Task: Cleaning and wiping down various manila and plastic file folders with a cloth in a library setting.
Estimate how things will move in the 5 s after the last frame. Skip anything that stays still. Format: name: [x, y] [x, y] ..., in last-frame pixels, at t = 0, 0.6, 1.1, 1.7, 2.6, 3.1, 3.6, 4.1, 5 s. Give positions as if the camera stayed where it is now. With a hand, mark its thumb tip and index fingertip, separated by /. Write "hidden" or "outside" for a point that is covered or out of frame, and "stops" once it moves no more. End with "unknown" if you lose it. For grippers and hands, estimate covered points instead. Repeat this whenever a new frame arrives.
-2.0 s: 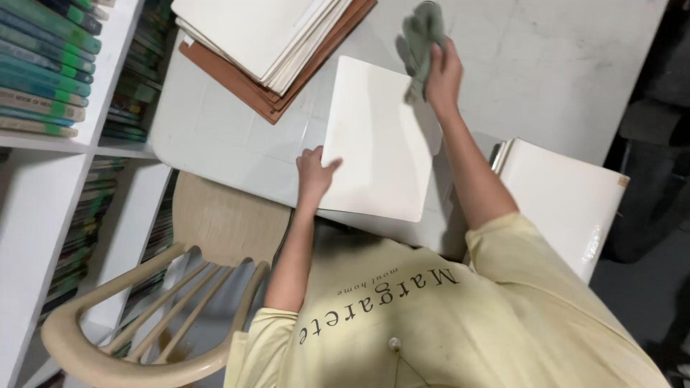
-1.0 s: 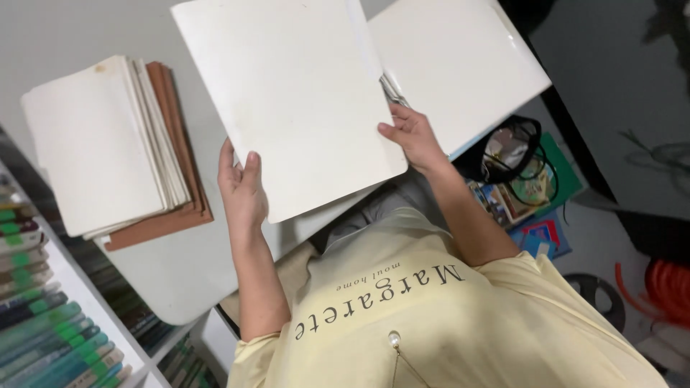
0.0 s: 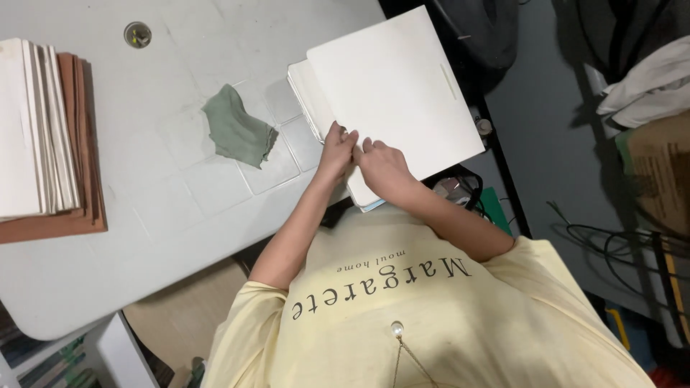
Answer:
green cloth: [237, 127] [237, 127] [237, 127] [237, 127] [226, 121] [171, 123] [171, 58] [108, 50] [152, 60]
plain white file folder: [395, 97] [363, 106] [355, 107] [318, 101] stops
white file folder with stained corner: [13, 129] [13, 129] [13, 129] [13, 129] outside [161, 164] [171, 164] [177, 174] [171, 175]
left hand: [352, 133]/[350, 124] [329, 143]/[321, 150] [323, 144]/[318, 156] [275, 171]/[275, 167] [56, 164]/[45, 167] [228, 218]/[225, 205] [244, 228]/[233, 214] [252, 230]/[241, 215] [245, 232]/[234, 221]
right hand: [368, 164]/[357, 152] [422, 111]/[433, 86] [421, 112]/[430, 85] [279, 123]/[278, 108] [253, 104]/[265, 104] [231, 133]/[211, 118] [202, 62]/[186, 45] [132, 49]/[123, 31] [176, 59]/[156, 37]

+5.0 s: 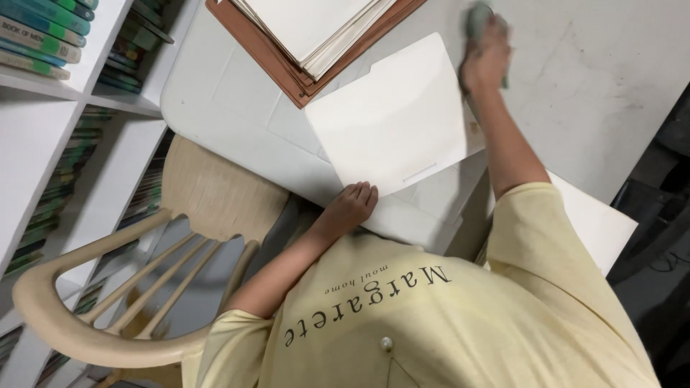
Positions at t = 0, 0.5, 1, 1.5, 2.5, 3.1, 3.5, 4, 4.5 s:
green cloth: [480, 34] [530, 80] [494, 95] [462, 92] [408, 87] [552, 85] [649, 120] [526, 89] [520, 44]
white file folder with stained corner: [392, 119] [396, 115] [425, 104] [402, 89] [376, 117] [389, 105] [416, 125] [415, 136] [413, 142]
left hand: [364, 199]/[371, 186] [365, 194]/[373, 183] [395, 139]/[402, 102] [376, 76]/[372, 76] [335, 161]/[335, 184] [346, 138]/[345, 153] [343, 153]/[379, 136] [334, 173]/[365, 154] [344, 185]/[367, 145]
right hand: [475, 43]/[490, 16] [526, 112]/[531, 83] [492, 93]/[498, 83] unknown

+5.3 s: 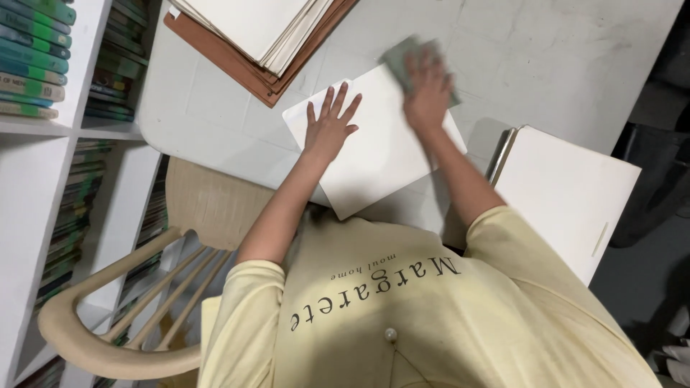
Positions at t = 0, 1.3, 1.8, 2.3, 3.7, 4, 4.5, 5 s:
green cloth: [418, 67] [550, 142] [306, 134] [316, 148] [323, 102] outside [537, 76] [561, 98]
white file folder with stained corner: [372, 140] [405, 124] [368, 132] [353, 136] [184, 96] [191, 81] [275, 10] [609, 218]
left hand: [355, 127]/[357, 95] [435, 101]/[451, 84] [295, 147]/[285, 147] [292, 144]/[282, 156] [114, 220]/[113, 223] [113, 211]/[108, 207] [148, 106]/[146, 92] [510, 263]/[539, 268]
right hand: [415, 89]/[411, 52] [564, 137]/[545, 144] [308, 143]/[298, 116] [328, 151]/[319, 118] [332, 106]/[314, 96] outside [491, 63]/[519, 44] [650, 235]/[599, 185]

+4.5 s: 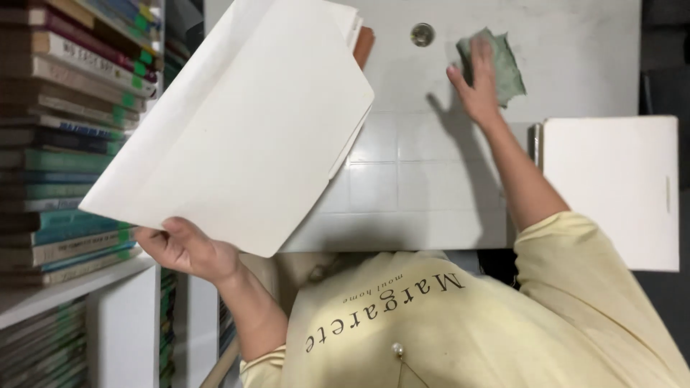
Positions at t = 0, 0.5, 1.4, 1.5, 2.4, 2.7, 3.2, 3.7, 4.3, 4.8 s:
green cloth: [496, 67] [521, 82] [521, 82] [521, 82] [521, 82] [513, 78] [484, 132] [494, 119] [419, 98] [410, 98]
white file folder with stained corner: [243, 129] [594, 183] [624, 204] [625, 203] [635, 204] stops
white file folder with blue label strip: [280, 74] [280, 74] [280, 74] [280, 74] [280, 74] [280, 74] [282, 83] [356, 169] [378, 190] [383, 204]
left hand: [172, 227]/[168, 215] [534, 249]/[563, 246] [527, 230]/[510, 239] [529, 229]/[511, 239] [471, 222]/[469, 213] [362, 183]/[361, 173] [310, 135]/[302, 129] [391, 226]/[393, 222] [404, 258]/[405, 244] [412, 264]/[409, 255]
right hand: [448, 74]/[467, 48] [661, 177]/[593, 145] [641, 194]/[667, 172] [639, 194]/[665, 171] [524, 119]/[526, 107] [481, 86]/[498, 67] [493, 132]/[492, 128] [472, 123]/[489, 106] [397, 109]/[398, 88] [395, 103]/[394, 87]

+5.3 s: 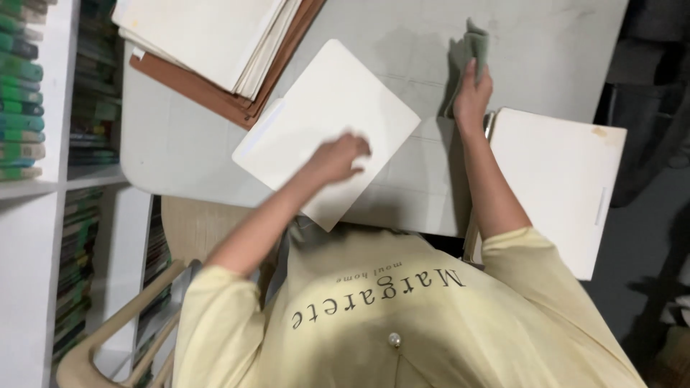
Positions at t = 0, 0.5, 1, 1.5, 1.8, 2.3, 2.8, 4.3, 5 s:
green cloth: [471, 59] [499, 160] [296, 139] [295, 187] [384, 88] [432, 21] [467, 15] [310, 83] [491, 146]
white file folder with blue label strip: [326, 131] [351, 130] [333, 147] [304, 145] [253, 119] [68, 145] [307, 92] [345, 119] [384, 117]
left hand: [360, 169]/[369, 152] [381, 93]/[386, 77] [265, 150]/[256, 154] [244, 157]/[245, 161] [197, 154]/[185, 152] [44, 202]/[52, 222] [322, 162]/[336, 155] [327, 200]/[334, 197] [415, 102]/[436, 76]
right hand: [468, 62]/[460, 60] [517, 158]/[500, 154] [286, 155]/[271, 130] [292, 181]/[275, 166] [373, 94]/[382, 72] [413, 24]/[427, 2] [461, 39]/[461, 30] [321, 90]/[315, 75] [508, 146]/[494, 146]

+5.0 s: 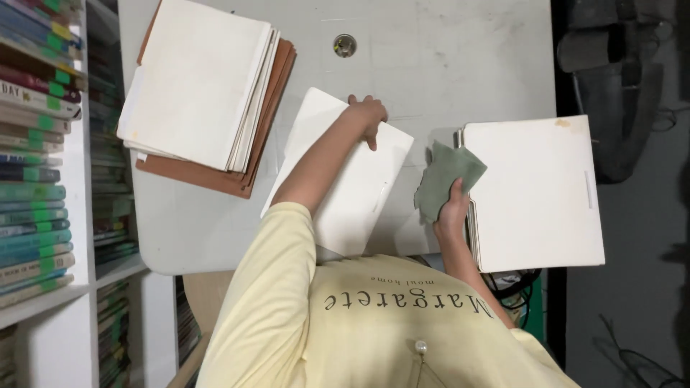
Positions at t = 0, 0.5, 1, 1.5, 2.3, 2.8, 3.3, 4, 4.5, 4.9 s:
green cloth: [445, 180] [359, 120] [347, 80] [381, 105] [360, 149] [360, 149] [360, 149] [360, 149] [360, 149] [372, 146]
white file folder with blue label strip: [343, 172] [338, 154] [310, 185] [306, 180] [244, 177] [527, 166] [519, 192] [516, 192] [528, 194] [533, 187]
left hand: [371, 149]/[385, 123] [288, 155]/[276, 153] [259, 209]/[254, 226] [254, 209]/[251, 218] [171, 221]/[157, 229] [578, 58]/[576, 51] [537, 118]/[530, 107] [540, 118]/[540, 109] [525, 120]/[539, 104] [323, 130]/[322, 116]
right hand: [462, 176]/[452, 177] [362, 142]/[363, 128] [327, 81]/[326, 73] [358, 125]/[365, 98] [378, 187]/[386, 131] [525, 251]/[515, 237] [482, 268]/[468, 274] [475, 266]/[460, 275] [484, 260]/[469, 275] [389, 159]/[405, 145]

